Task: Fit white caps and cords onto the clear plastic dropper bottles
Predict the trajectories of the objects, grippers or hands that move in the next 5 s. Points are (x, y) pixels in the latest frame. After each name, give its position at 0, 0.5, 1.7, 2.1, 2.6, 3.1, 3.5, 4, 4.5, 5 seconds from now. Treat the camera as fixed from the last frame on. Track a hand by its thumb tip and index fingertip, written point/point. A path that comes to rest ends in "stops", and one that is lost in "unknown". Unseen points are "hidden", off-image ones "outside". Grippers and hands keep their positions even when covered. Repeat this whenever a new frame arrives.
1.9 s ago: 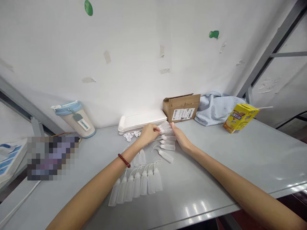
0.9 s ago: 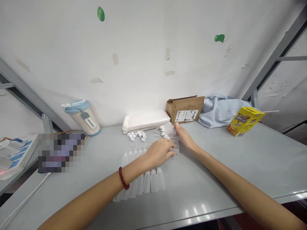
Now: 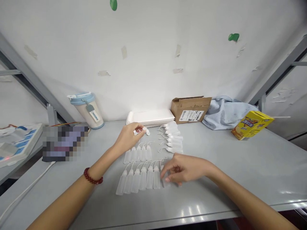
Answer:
clear plastic dropper bottle: (165, 177) (168, 158) (164, 153) (164, 150) (163, 150) (161, 153) (161, 152) (159, 149) stops
small white cap: (144, 129) (145, 140) (155, 154) (155, 150) (154, 151) (153, 154) (153, 154) (151, 150) stops
left hand: (145, 131)/(146, 131) (148, 142)/(146, 142) (158, 155)/(157, 155) (158, 149)/(158, 154) (158, 152)/(159, 152) (158, 153)/(156, 161) (158, 149)/(158, 162) (155, 144)/(155, 161) (158, 154)/(156, 159) (159, 149)/(156, 163)
right hand: (168, 182)/(162, 183) (163, 164)/(161, 165) (166, 154)/(168, 154) (166, 151)/(167, 150) (164, 147)/(166, 150) (164, 146)/(163, 152) (165, 145)/(164, 152) (163, 148)/(158, 147) (164, 143)/(164, 151) (165, 146)/(160, 148)

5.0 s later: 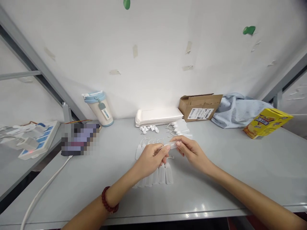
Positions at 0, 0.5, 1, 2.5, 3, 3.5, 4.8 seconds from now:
clear plastic dropper bottle: (172, 146) (171, 150) (172, 145) (184, 135) (184, 135) (184, 135) hidden
clear plastic dropper bottle: (169, 174) (169, 174) (169, 174) (169, 174) (169, 174) (169, 176) (171, 153)
small white cap: (166, 148) (165, 150) (166, 146) (178, 134) (178, 134) (178, 134) hidden
small white cap: hidden hidden hidden (142, 136) (137, 135) (136, 137) (166, 147)
left hand: (171, 146)/(168, 160) (172, 150)/(164, 163) (164, 149)/(163, 148) (141, 136)/(144, 134) (140, 136)/(139, 136) (137, 137)/(137, 138) (167, 149)/(170, 145)
right hand: (177, 143)/(171, 145) (176, 143)/(173, 152) (176, 138)/(176, 148) (187, 135)/(185, 131) (190, 133)/(188, 131) (174, 180)/(165, 177) (176, 160)/(172, 164)

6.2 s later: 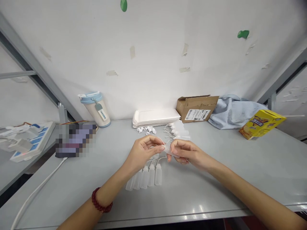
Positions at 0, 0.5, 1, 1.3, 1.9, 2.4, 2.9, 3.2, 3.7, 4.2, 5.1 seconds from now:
clear plastic dropper bottle: (171, 151) (171, 151) (170, 151) (171, 151) (170, 151) (171, 148) (169, 148) (170, 146) (169, 148) (170, 147) (184, 133)
small white cap: (164, 147) (163, 148) (163, 147) (164, 147) (163, 148) (164, 147) (163, 147) (163, 147) (163, 149) (163, 147) (177, 132)
left hand: (165, 148)/(162, 146) (164, 148)/(166, 148) (164, 145)/(165, 150) (164, 149)/(167, 149) (166, 150)/(167, 150) (165, 145)/(165, 154) (165, 148)/(167, 152) (164, 145)/(164, 154) (164, 152)/(165, 153) (165, 148)/(164, 160) (144, 133)/(150, 131)
right hand: (173, 150)/(175, 154) (174, 151)/(175, 152) (174, 150)/(176, 152) (175, 149)/(176, 152) (173, 149)/(174, 148) (172, 148)/(169, 147) (174, 143)/(172, 147) (172, 146)/(170, 144) (172, 143)/(177, 152) (172, 149)/(173, 146) (181, 133)/(184, 133)

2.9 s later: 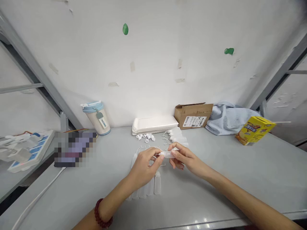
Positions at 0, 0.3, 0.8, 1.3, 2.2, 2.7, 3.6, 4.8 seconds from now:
clear plastic dropper bottle: (167, 155) (169, 153) (168, 155) (168, 154) (182, 140) stops
clear plastic dropper bottle: (157, 184) (157, 184) (157, 184) (157, 184) (157, 184) (157, 184) (157, 184) (163, 166)
small white cap: (161, 154) (162, 154) (162, 156) (161, 154) (175, 139) stops
small white cap: hidden hidden hidden hidden (144, 140) (147, 142) (145, 141) (155, 150)
left hand: (163, 155)/(165, 159) (163, 152)/(162, 161) (162, 159)/(164, 160) (164, 155)/(163, 167) (143, 140)/(149, 138) (148, 143)/(150, 145) (145, 142)/(147, 145) (158, 152)/(156, 148)
right hand: (172, 150)/(170, 154) (170, 153)/(169, 151) (171, 150)/(175, 159) (170, 156)/(171, 153) (179, 139)/(182, 140) (182, 141)/(184, 140) (185, 143)/(182, 143) (164, 174)/(162, 172)

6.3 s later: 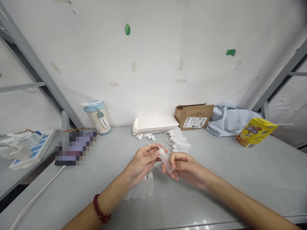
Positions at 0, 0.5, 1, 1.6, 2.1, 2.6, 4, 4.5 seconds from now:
clear plastic dropper bottle: (167, 162) (168, 163) (168, 157) (169, 158) (169, 154) (168, 157) (171, 155) (169, 158)
small white cap: (162, 151) (161, 153) (160, 152) (162, 157) (162, 156) (163, 159) stops
left hand: (161, 150)/(163, 148) (161, 152)/(162, 144) (163, 156)/(162, 150) (165, 155)/(163, 165) (166, 158)/(165, 160) (167, 158)/(163, 170) (167, 158)/(166, 171) (164, 163)/(165, 164)
right hand: (171, 166)/(175, 169) (171, 167)/(176, 168) (171, 156)/(174, 157) (171, 152)/(174, 156) (173, 148)/(173, 150) (171, 152)/(173, 160) (174, 152)/(169, 153) (172, 152)/(173, 156)

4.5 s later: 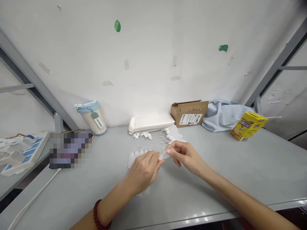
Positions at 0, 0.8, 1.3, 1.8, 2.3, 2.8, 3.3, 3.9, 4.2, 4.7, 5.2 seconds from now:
clear plastic dropper bottle: (165, 155) (177, 144) (176, 145) (175, 145) (177, 144) (179, 143) (181, 142) (181, 142) (180, 144) hidden hidden
small white cap: (160, 158) (170, 144) (170, 145) (170, 144) (171, 144) hidden hidden hidden hidden hidden hidden
left hand: (160, 161)/(161, 161) (143, 145)/(147, 143) (143, 146)/(148, 144) (145, 147)/(149, 144) (167, 160)/(168, 158) (177, 155)/(175, 153) (178, 155)/(178, 152) (178, 155)/(179, 152) (175, 149)/(174, 145) (149, 137)/(153, 137) (152, 135)/(152, 133)
right hand: (167, 149)/(168, 154) (178, 145)/(179, 143) (176, 149)/(178, 148) (177, 146)/(176, 145) (180, 146)/(180, 145) (183, 139)/(187, 137) (184, 137)/(183, 138) (183, 141)/(182, 138) (182, 142)/(180, 139) (171, 147)/(166, 144) (159, 161)/(151, 157)

